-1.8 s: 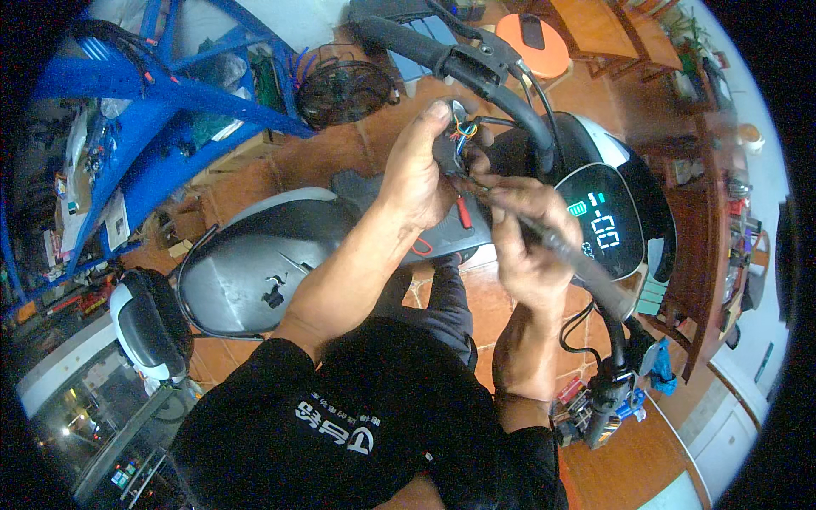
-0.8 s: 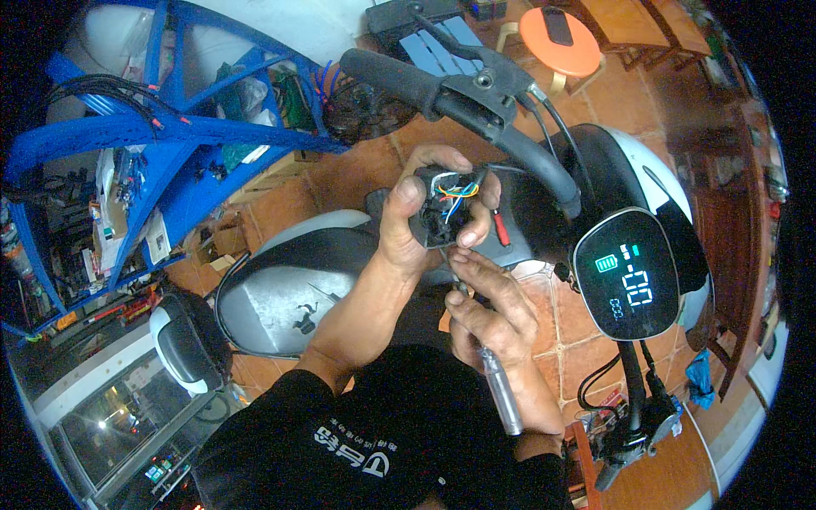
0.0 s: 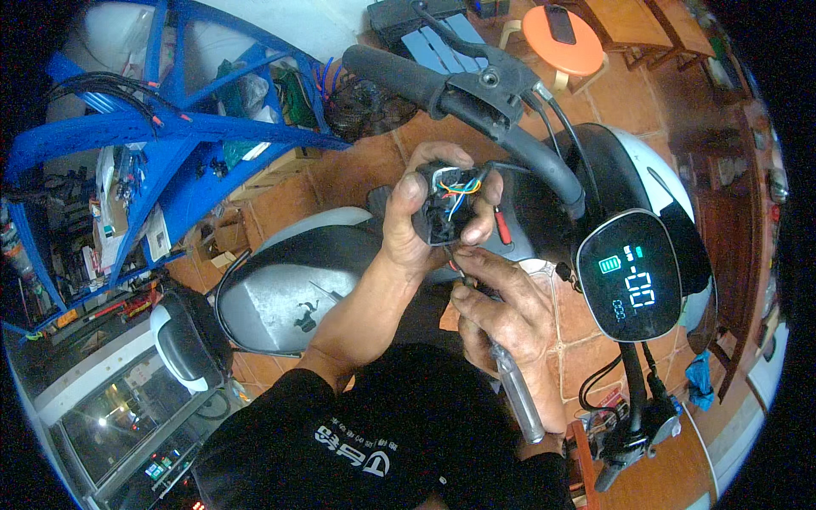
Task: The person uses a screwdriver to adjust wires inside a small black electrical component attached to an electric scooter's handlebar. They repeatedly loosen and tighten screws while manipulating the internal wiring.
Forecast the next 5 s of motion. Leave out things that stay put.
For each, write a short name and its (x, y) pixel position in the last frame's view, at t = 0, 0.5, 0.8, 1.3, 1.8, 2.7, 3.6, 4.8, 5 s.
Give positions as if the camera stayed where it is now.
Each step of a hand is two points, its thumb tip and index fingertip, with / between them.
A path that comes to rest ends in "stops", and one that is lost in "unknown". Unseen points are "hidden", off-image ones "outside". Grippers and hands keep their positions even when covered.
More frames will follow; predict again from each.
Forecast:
clear-handled screwdriver: (498, 353) (491, 347) (542, 314) (533, 293) (523, 307) (522, 309) (533, 285) (501, 316) (509, 314)
left hand: (400, 179)/(459, 155) (403, 190)/(463, 158) (405, 177)/(462, 150) (406, 161)/(465, 153) (404, 162)/(464, 156) (404, 167)/(461, 152) (403, 174)/(456, 155) (401, 193)/(454, 155) (406, 187)/(453, 151)
right hand: (451, 300)/(461, 297) (454, 297)/(465, 300) (496, 277)/(504, 268) (481, 267)/(487, 259) (477, 268)/(481, 268) (474, 273)/(484, 270) (482, 263)/(492, 257) (464, 275)/(474, 275) (476, 267)/(488, 268)

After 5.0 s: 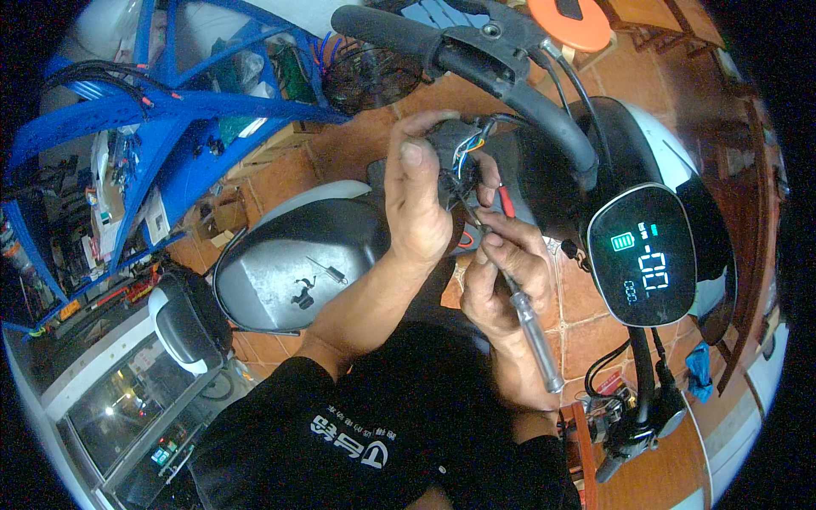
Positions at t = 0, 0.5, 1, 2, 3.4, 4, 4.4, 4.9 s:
clear-handled screwdriver: (514, 292) (545, 271) (540, 276) (551, 273) (560, 275) (560, 268) stops
left hand: (398, 149)/(451, 113) (394, 151)/(452, 121) (387, 141)/(449, 125) (385, 141)/(460, 123) (399, 131)/(467, 112) (398, 125)/(482, 119) (401, 125)/(485, 123) (403, 126)/(486, 127)
right hand: (478, 240)/(491, 241) (492, 240)/(502, 237) (481, 238)/(484, 233) (497, 243)/(508, 236) (514, 247)/(523, 240) (514, 243)/(521, 233) (511, 242)/(519, 232) (507, 246)/(516, 237)

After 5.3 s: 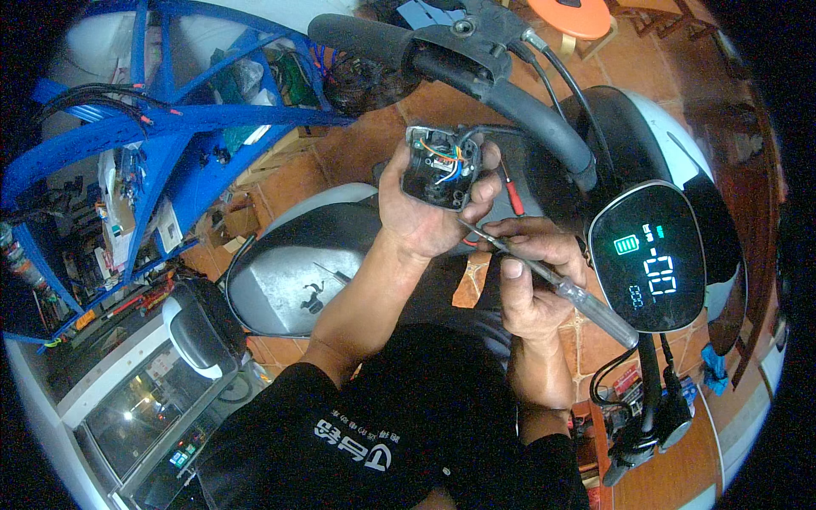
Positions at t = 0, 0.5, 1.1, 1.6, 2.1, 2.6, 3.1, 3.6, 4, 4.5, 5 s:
black switch housing with colored wires: (441, 167) (438, 164) (434, 165) (437, 162) (439, 165) (438, 172) (442, 165) (446, 171) (446, 176) (448, 177) (447, 186)
clear-handled screwdriver: (556, 282) (544, 269) (535, 230) (533, 243) (546, 241) (538, 220) (526, 245) (529, 239) (524, 243) (525, 245) (524, 250)
left hand: (401, 134)/(480, 127) (384, 127)/(472, 126) (373, 123)/(458, 119) (380, 121)/(460, 124) (382, 125)/(463, 125) (381, 132)/(462, 131) (377, 128)/(475, 142) (382, 132)/(477, 151) (377, 134)/(464, 134) (372, 139)/(470, 141) (381, 145)/(468, 153)
right hand: (501, 259)/(511, 245) (489, 239)/(500, 224) (486, 222)/(486, 212) (483, 223)/(489, 214) (500, 229)/(502, 217) (489, 221)/(490, 206) (488, 233)/(491, 218) (500, 230)/(496, 216) (501, 237)/(494, 223) (508, 236)/(493, 228) (510, 247)/(498, 232)

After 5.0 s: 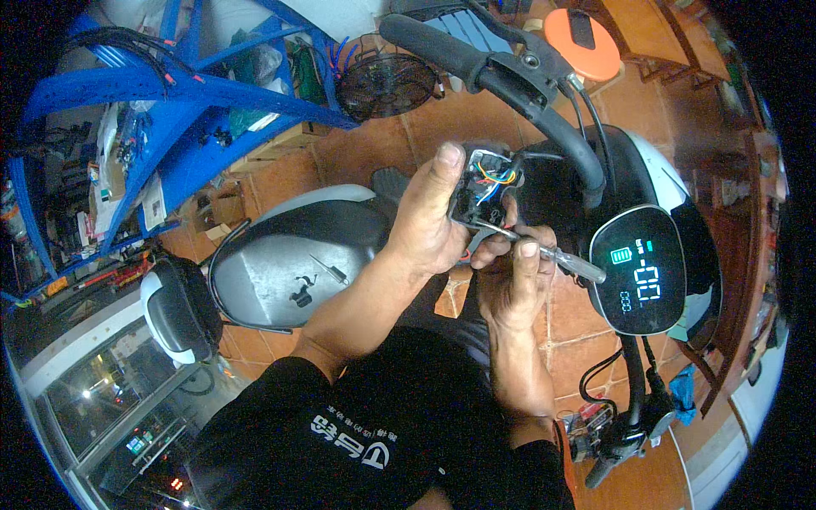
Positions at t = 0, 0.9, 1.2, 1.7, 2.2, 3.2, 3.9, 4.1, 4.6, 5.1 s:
black switch housing with colored wires: (485, 186) (486, 187) (484, 183) (481, 185) (480, 188) (476, 171) (478, 170) (474, 172) stops
clear-handled screwdriver: (541, 250) (542, 254) (550, 298) (552, 314) (568, 329) (516, 218) (528, 216) (520, 216) (520, 205) (531, 205)
left hand: (436, 140)/(503, 162) (440, 146)/(507, 164) (444, 147)/(504, 151) (439, 149)/(501, 150) (437, 150)/(502, 149) (425, 152)/(480, 132) (431, 148)/(482, 130) (424, 151)/(478, 135) stops
right hand: (530, 245)/(518, 233) (533, 245)/(522, 239) (522, 276)/(536, 262) (510, 277)/(524, 264) (534, 268)/(530, 255) (468, 205)/(486, 204) (476, 201)/(487, 202) (475, 205)/(485, 205) (474, 201)/(487, 207) (475, 207)/(485, 217)

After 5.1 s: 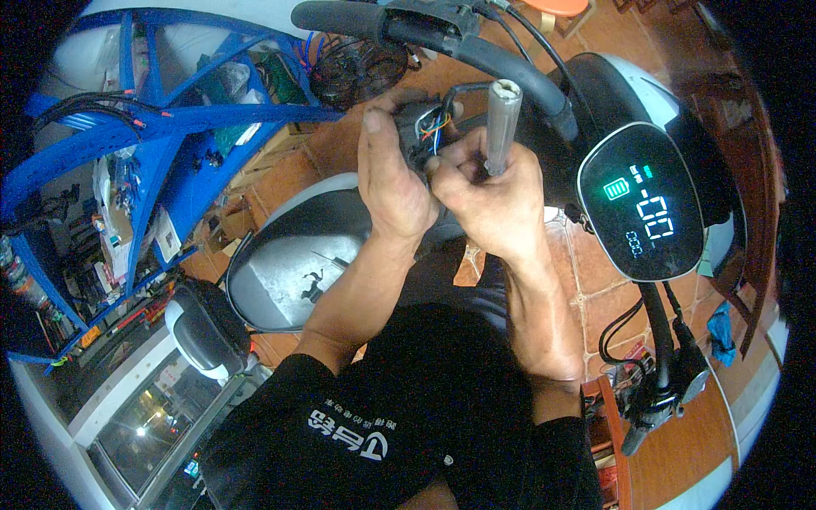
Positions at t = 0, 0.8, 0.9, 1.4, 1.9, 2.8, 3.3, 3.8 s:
black switch housing with colored wires: (423, 134) (423, 137) (423, 135) (423, 137) (421, 135) (420, 131) (453, 144) (486, 142)
clear-handled screwdriver: (497, 150) (497, 151) (496, 152) (500, 161) (500, 170) (490, 155) (607, 209) (584, 218)
left hand: (360, 117)/(418, 94) (359, 119)/(417, 93) (357, 119)/(417, 93) (357, 124)/(417, 95) (360, 125)/(418, 94) (350, 120)/(414, 88) (405, 104)/(455, 97) (492, 119)/(490, 108)
right hand: (434, 166)/(449, 175) (435, 170)/(450, 176) (434, 172)/(450, 178) (435, 174)/(451, 177) (437, 174)/(446, 169) (432, 167)/(448, 169) (534, 169)/(518, 158) (513, 172)/(548, 140)

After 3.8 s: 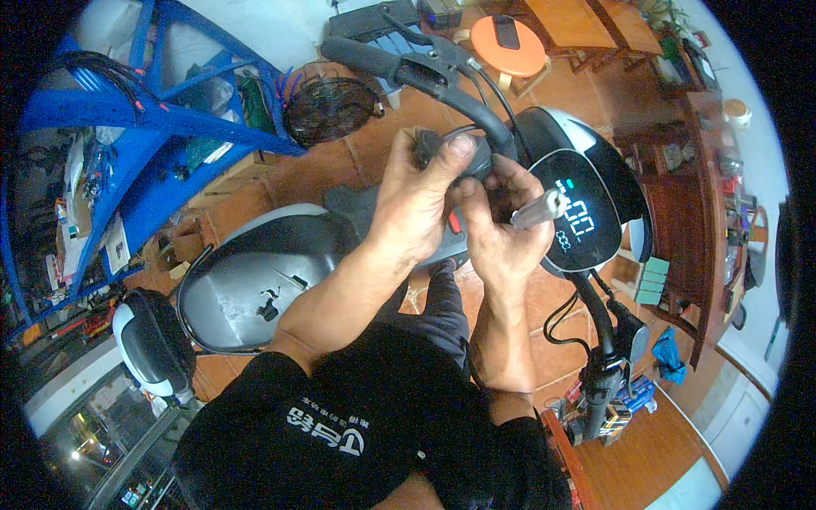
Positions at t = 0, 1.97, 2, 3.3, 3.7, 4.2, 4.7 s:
black switch housing with colored wires: (456, 156) (448, 166) (448, 165) (435, 161) (454, 165) (442, 156) (447, 161)
clear-handled screwdriver: (523, 217) (539, 263) (539, 262) (535, 251) (523, 256) (474, 270) (488, 239)
left hand: (464, 137)/(459, 136) (419, 124)/(442, 121) (419, 123)/(443, 124) (436, 131)/(442, 121) (458, 140)/(463, 135) (428, 115)/(452, 123) (422, 113)/(470, 128)
right hand: (470, 185)/(497, 162) (490, 222)/(499, 222) (493, 223)/(501, 222) (477, 216)/(477, 215) (470, 219)/(472, 218) (516, 287)/(502, 258) (479, 239)/(481, 209)

